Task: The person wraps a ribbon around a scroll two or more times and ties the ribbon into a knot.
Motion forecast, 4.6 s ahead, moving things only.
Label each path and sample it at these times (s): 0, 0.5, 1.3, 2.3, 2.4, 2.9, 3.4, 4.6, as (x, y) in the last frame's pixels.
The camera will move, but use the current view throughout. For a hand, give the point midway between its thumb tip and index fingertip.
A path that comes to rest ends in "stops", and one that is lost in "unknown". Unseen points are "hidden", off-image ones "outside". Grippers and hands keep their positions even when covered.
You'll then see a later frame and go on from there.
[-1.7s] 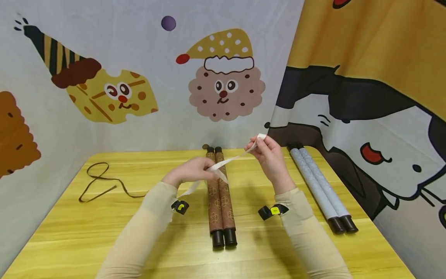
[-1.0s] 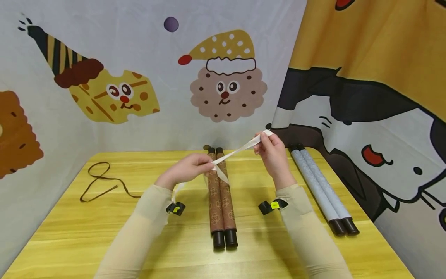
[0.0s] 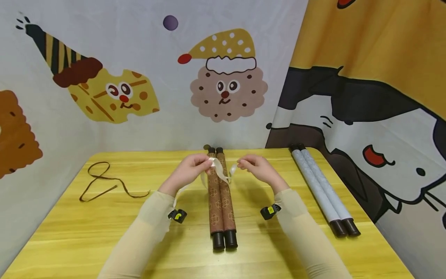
white satin ribbon: (220, 170) (220, 171) (214, 164) (212, 171) (212, 171) (209, 171) (206, 171) (201, 171)
left hand: (213, 166) (213, 168) (210, 173) (211, 163) (212, 161) (207, 159) (204, 159) (199, 164)
right hand: (239, 162) (232, 172) (217, 146) (227, 172) (225, 174) (222, 174) (213, 175) (210, 172)

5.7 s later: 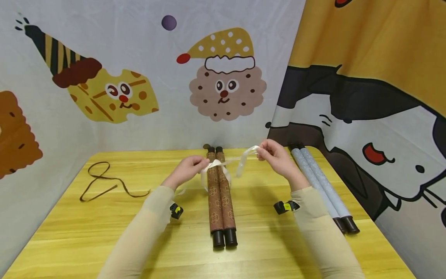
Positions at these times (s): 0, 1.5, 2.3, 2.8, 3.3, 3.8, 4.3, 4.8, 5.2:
white satin ribbon: (219, 164) (220, 185) stops
left hand: (206, 167) (181, 182) (182, 178) (192, 173) (193, 185) (195, 179) (197, 177) (190, 177) (206, 175)
right hand: (260, 152) (297, 181) (298, 182) (298, 182) (297, 183) (297, 183) (297, 185) (298, 189) (298, 165)

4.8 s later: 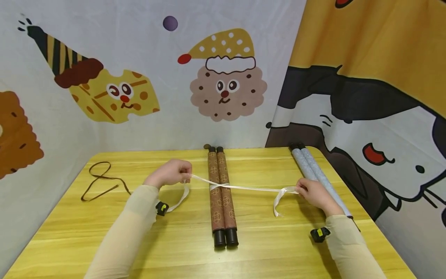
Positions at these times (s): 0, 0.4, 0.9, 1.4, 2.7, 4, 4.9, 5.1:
white satin ribbon: (221, 185) (222, 185) (223, 185) (214, 183) (215, 181) (213, 180) (216, 181) (218, 179)
left hand: (191, 177) (207, 175) (209, 181) (209, 186) (210, 173) (176, 183) (208, 187) (215, 180)
right hand: (299, 189) (299, 165) (276, 139) (208, 143) (214, 175) (221, 171) (221, 168) (222, 167)

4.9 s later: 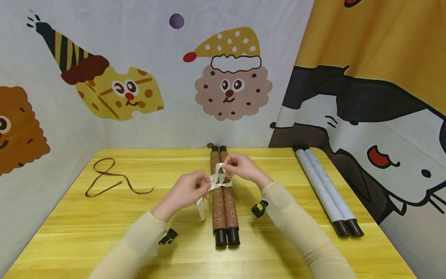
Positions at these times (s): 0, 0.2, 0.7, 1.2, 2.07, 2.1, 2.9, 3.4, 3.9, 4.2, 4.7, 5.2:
white satin ribbon: (219, 180) (221, 179) (222, 171) (221, 184) (219, 183) (219, 184) (216, 184) (215, 184) (213, 184) (212, 184) (212, 186) (210, 188)
left hand: (211, 186) (219, 180) (238, 184) (216, 171) (214, 170) (213, 170) (200, 178) (197, 179) (197, 179) (197, 179) (196, 181) (196, 183)
right hand: (225, 167) (225, 166) (228, 164) (226, 166) (219, 169) (220, 169) (229, 173) (223, 179) (224, 177) (224, 179) (221, 186) (219, 198)

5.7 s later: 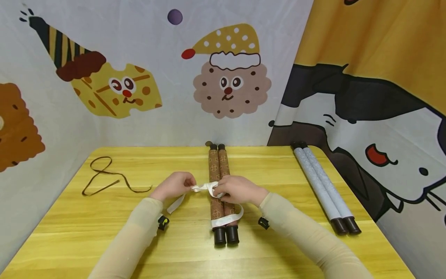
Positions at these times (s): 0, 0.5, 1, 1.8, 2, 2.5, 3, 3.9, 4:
left hand: (194, 186) (209, 184) (209, 190) (209, 194) (209, 194) (210, 194) (204, 188) (201, 192) (201, 192)
right hand: (219, 199) (219, 199) (218, 199) (216, 188) (216, 191) (216, 193) (219, 187) (226, 181) (229, 179)

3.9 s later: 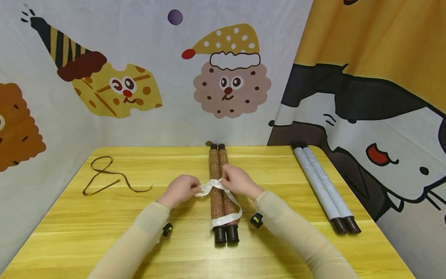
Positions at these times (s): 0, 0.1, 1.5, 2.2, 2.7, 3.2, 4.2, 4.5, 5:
left hand: (201, 192) (201, 192) (194, 186) (193, 186) (193, 186) (192, 182) (189, 185) (189, 184) (182, 165)
right hand: (226, 181) (229, 179) (257, 184) (264, 186) (265, 186) (264, 174) (256, 176) (257, 177) (266, 157)

